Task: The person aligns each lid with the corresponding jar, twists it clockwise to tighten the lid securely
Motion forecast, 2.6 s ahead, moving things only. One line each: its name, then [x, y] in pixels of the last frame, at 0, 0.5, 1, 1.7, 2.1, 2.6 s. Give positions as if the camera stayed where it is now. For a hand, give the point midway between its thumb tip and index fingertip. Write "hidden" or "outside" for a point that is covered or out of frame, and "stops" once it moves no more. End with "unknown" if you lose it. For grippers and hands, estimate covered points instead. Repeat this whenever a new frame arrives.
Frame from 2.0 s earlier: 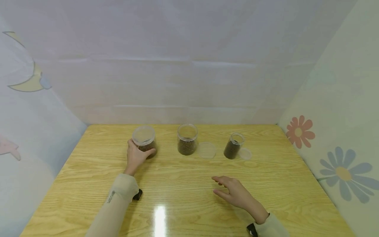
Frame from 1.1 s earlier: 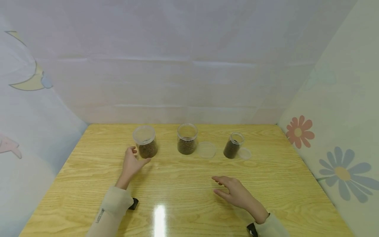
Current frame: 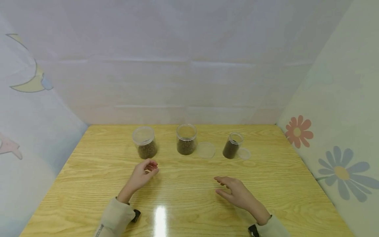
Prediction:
left hand: [161, 168] [170, 159] [176, 146] [187, 140] stops
right hand: [219, 186] [219, 186] [219, 186] [219, 186] [219, 185] [217, 174]

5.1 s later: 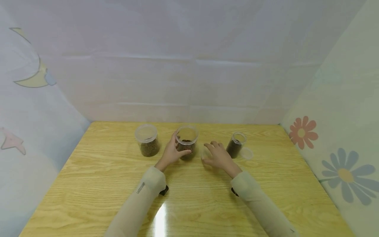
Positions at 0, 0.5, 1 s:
wide clear jar of coffee beans: [187, 144] [184, 150] [184, 157]
wide clear plastic lid: [208, 153] [210, 159] [211, 165]
left hand: [188, 140] [185, 147] [185, 154]
right hand: [207, 153] [210, 158] [210, 164]

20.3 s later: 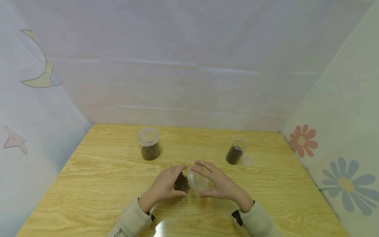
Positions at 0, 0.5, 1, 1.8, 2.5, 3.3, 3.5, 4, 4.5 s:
wide clear jar of coffee beans: [190, 180] [190, 181] [190, 181] [191, 181] [192, 181] [191, 176] [191, 174] [189, 161] [191, 150]
wide clear plastic lid: [199, 178] [200, 179] [200, 179] [200, 179] [201, 179] [195, 172] [193, 169] [190, 156] [191, 145]
right hand: [199, 184] [199, 184] [200, 183] [199, 182] [200, 181] [216, 179] [220, 180] [225, 185] [227, 187]

